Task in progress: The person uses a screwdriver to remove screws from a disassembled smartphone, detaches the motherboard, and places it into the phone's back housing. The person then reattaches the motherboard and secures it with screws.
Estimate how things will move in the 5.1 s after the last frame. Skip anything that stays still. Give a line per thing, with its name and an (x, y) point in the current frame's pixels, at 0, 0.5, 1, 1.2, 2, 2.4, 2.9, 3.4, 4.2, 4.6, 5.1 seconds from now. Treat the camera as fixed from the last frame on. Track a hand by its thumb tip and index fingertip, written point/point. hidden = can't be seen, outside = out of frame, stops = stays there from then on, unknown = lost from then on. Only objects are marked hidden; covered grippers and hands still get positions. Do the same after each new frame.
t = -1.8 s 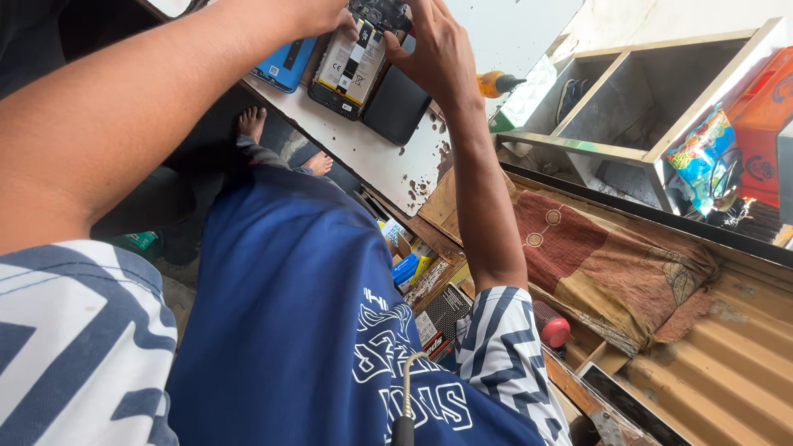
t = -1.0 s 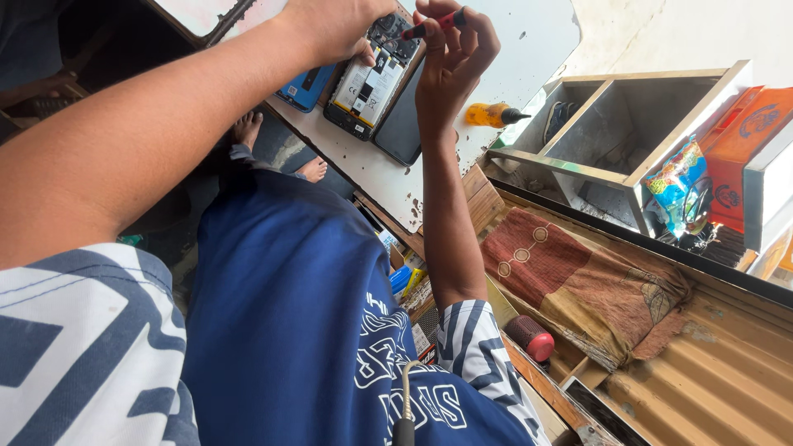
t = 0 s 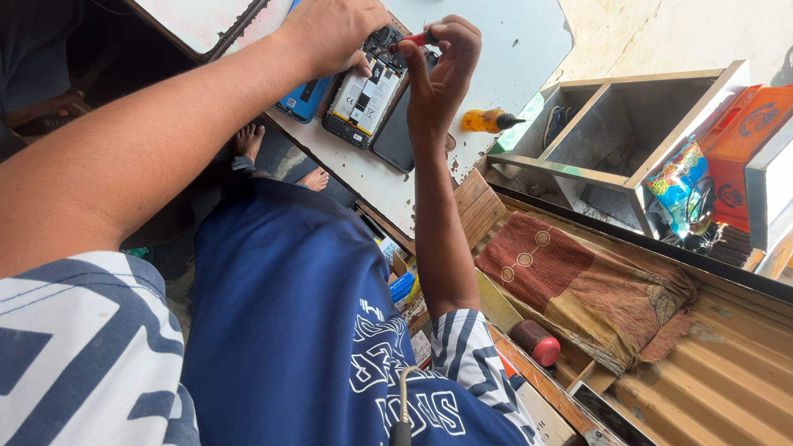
red and black screwdriver: (416, 41) (414, 42) (413, 37) (410, 37) (419, 36) (446, 40) (455, 48) (425, 59) (426, 54) (420, 56) (427, 60)
black motherboard cover plate: (387, 47) (387, 47) (387, 47) (387, 47) (387, 47) (396, 52) (401, 49) (406, 47) (392, 37) (298, 39) (306, 51)
left hand: (369, 70)/(383, 20) (368, 69)/(381, 23) (368, 70)/(380, 24) (370, 68)/(380, 23) (373, 45)/(380, 31) (366, 53)/(360, 38) (370, 45)/(366, 34) (369, 49)/(361, 43) (377, 49)/(395, 18) (294, 70)/(274, 31) (303, 74)/(279, 47)
right hand: (407, 51)/(437, 32) (421, 44)/(443, 28) (416, 39)/(435, 23) (406, 44)/(433, 24) (439, 42)/(451, 24) (467, 45)/(480, 30) (476, 48)/(491, 31) (389, 65)/(419, 17) (388, 62)/(409, 19) (392, 48)/(402, 22) (413, 55)/(413, 39)

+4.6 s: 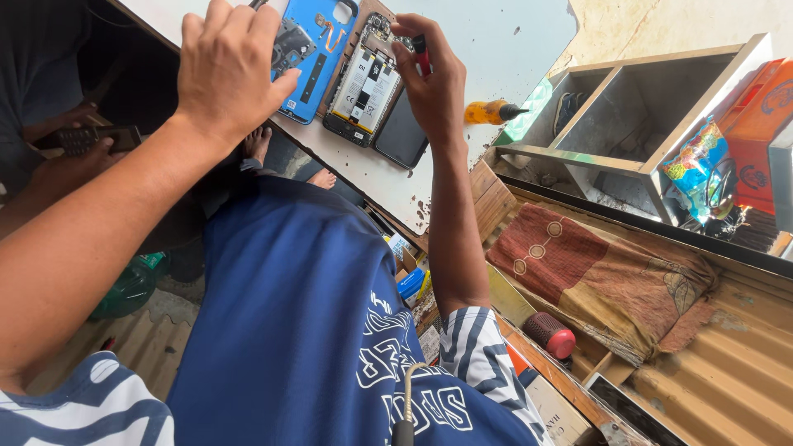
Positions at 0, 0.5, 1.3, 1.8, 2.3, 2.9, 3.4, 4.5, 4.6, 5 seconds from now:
red and black screwdriver: (421, 52) (431, 53) (439, 61) (442, 208) (435, 361) (602, 364) outside outside outside (447, 217)
black motherboard cover plate: (291, 46) (302, 56) (299, 54) (307, 61) (254, 14) stops
beige braided cable: (408, 384) (408, 384) (408, 384) (408, 384) (452, 375) (489, 368) outside outside stops
left hand: (291, 74)/(267, 36) (301, 77)/(274, 51) (285, 61)/(266, 51) (296, 72)/(287, 62) (318, 78)/(316, 76) (319, 44)/(325, 39) (367, 52)/(366, 51) (375, 48)/(373, 48) (372, 47)/(371, 44) (369, 26)/(381, 12)
right hand: (392, 45)/(401, 17) (416, 49)/(415, 31) (425, 60)/(427, 44) (428, 223)/(402, 203) (420, 393)/(387, 384) (616, 356)/(627, 339) outside outside outside (438, 200)/(439, 190)

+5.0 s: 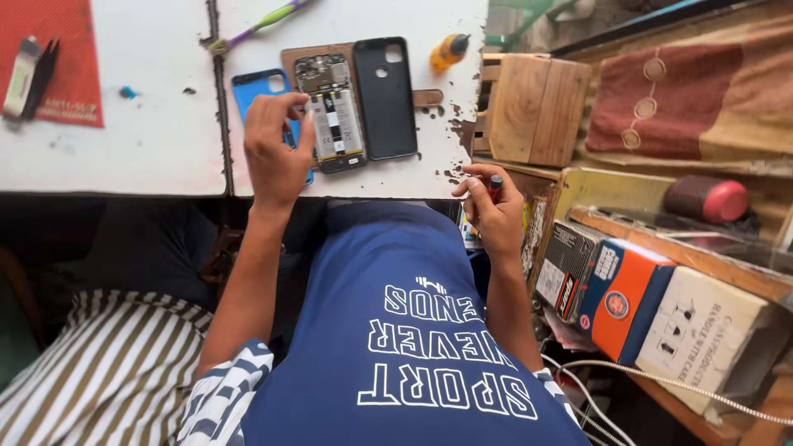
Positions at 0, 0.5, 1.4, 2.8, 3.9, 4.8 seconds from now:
red and black screwdriver: (494, 187) (468, 165) (481, 156) (473, 159) (438, 163) (429, 163)
left hand: (305, 119)/(302, 105) (318, 111)/(313, 107) (311, 117)/(304, 104) (289, 142)/(279, 135) (311, 116)/(287, 108) (300, 108)/(292, 105)
right hand: (474, 180)/(469, 169) (447, 165)/(439, 157) (459, 154)/(451, 149) (451, 158)/(444, 152) (416, 160)/(409, 155) (408, 164)/(400, 158)

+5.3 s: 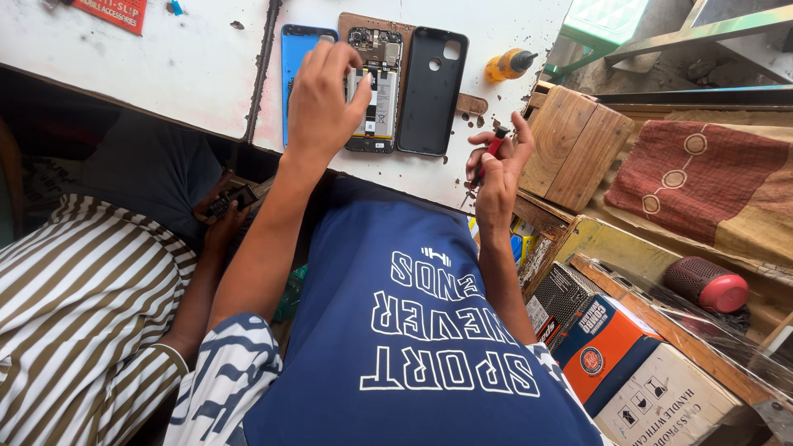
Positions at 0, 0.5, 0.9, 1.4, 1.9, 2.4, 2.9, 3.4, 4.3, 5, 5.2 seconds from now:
red and black screwdriver: (492, 149) (434, 144) (397, 141) (387, 145) (386, 161) (377, 156) (375, 157) (385, 163) (387, 154) (390, 147) (388, 144)
black motherboard cover plate: (305, 105) (305, 105) (305, 105) (305, 105) (305, 105) (305, 105) (306, 115) (303, 111) (270, 114) (290, 111) (306, 117)
left hand: (364, 83)/(351, 72) (364, 163)/(355, 126) (359, 160)/(346, 122) (334, 134)/(325, 114) (336, 113)/(331, 97) (261, 124)/(256, 112) (306, 148)/(276, 98) (297, 144)/(263, 97) (254, 136)/(210, 91) (265, 134)/(221, 83) (281, 139)/(244, 86)
right hand: (487, 151)/(511, 115) (421, 148)/(454, 137) (382, 147)/(406, 138) (379, 149)/(399, 143) (373, 165)/(389, 161) (376, 170)/(387, 161) (380, 177)/(390, 159) (386, 172)/(401, 163) (390, 171)/(416, 161) (392, 165)/(418, 153) (388, 164)/(416, 153)

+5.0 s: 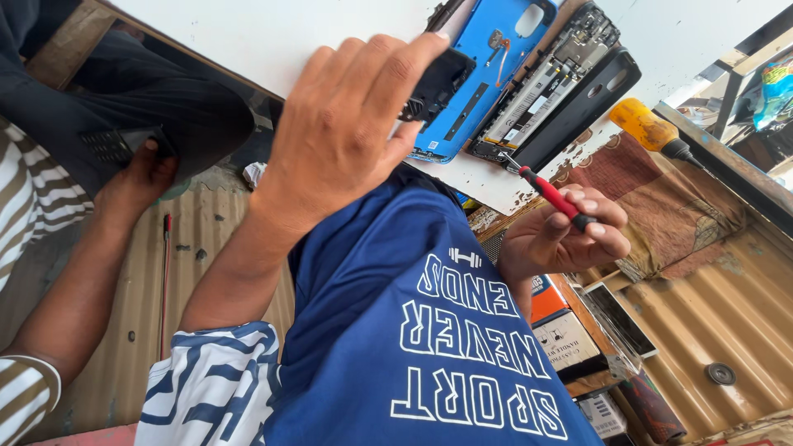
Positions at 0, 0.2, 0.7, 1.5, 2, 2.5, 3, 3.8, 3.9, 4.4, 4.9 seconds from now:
red and black screwdriver: (554, 197) (553, 193) (560, 202) (577, 206) (600, 210) (644, 230) (656, 237) (555, 182) (554, 180) (573, 186) (562, 125)
opened smartphone with exposed battery: (546, 87) (546, 87) (546, 87) (546, 87) (546, 87) (546, 87) (546, 87) (561, 92) (559, 91) (559, 83) (413, 22)
black motherboard cover plate: (436, 84) (452, 100) (418, 64) (460, 98) (504, 118) (483, 97) stops
left hand: (404, 118)/(427, 43) (419, 130)/(449, 57) (394, 116)/(401, 30) (434, 135)/(467, 68) (475, 151)/(520, 92) (565, 195)/(593, 172) (566, 171)/(570, 163) (548, 162)/(541, 100) (545, 158)/(537, 95) (538, 121)/(548, 86) (431, 98)/(423, 24)
right hand: (562, 229)/(595, 227) (557, 225)/(592, 225) (563, 233)/(591, 235) (584, 231)/(601, 232) (609, 233)/(622, 236) (655, 255)/(670, 259) (670, 259)/(687, 261) (548, 169)/(565, 135) (545, 171)/(561, 136) (563, 174)/(571, 145) (559, 129)/(573, 125)

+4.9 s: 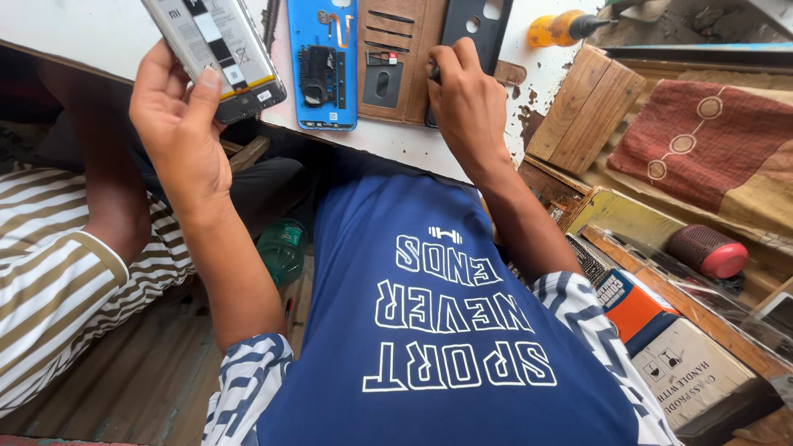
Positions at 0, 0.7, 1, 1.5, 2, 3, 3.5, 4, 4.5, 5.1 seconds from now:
red and black screwdriver: (434, 71) (431, 73) (440, 68) (420, 49) (431, 45) (404, 70) (522, 109) (533, 101) (503, 90) (503, 76)
opened smartphone with exposed battery: (213, 37) (212, 62) (217, 65) (235, 56) (250, 51) (248, 32) (252, 33) (300, 32) (401, 41) (398, 38)
black motherboard cover plate: (318, 76) (318, 76) (318, 76) (318, 76) (318, 76) (318, 76) (455, 102) (447, 94) stops
blue phone back housing: (323, 57) (323, 57) (323, 57) (323, 57) (323, 57) (352, 49) (478, 74) (490, 72) (458, 60) (457, 54)
small SIM card tray: (383, 58) (383, 58) (383, 58) (383, 58) (399, 56) (341, 58) (451, 89) stops
left hand: (218, 74)/(193, 32) (207, 95)/(180, 61) (206, 94)/(182, 61) (224, 95)/(204, 60) (235, 90)/(218, 53) (240, 80)/(226, 44) (244, 77)/(229, 41) (293, 70)/(283, 35) (385, 73)/(384, 41) (381, 70)/(380, 43)
right hand: (435, 75)/(442, 66) (451, 80)/(448, 73) (447, 74)/(450, 63) (392, 50)/(392, 36) (406, 64)/(414, 47) (380, 70)/(395, 73) (495, 102)/(504, 106) (511, 93)/(519, 102) (481, 78)/(495, 55) (481, 60)/(493, 28)

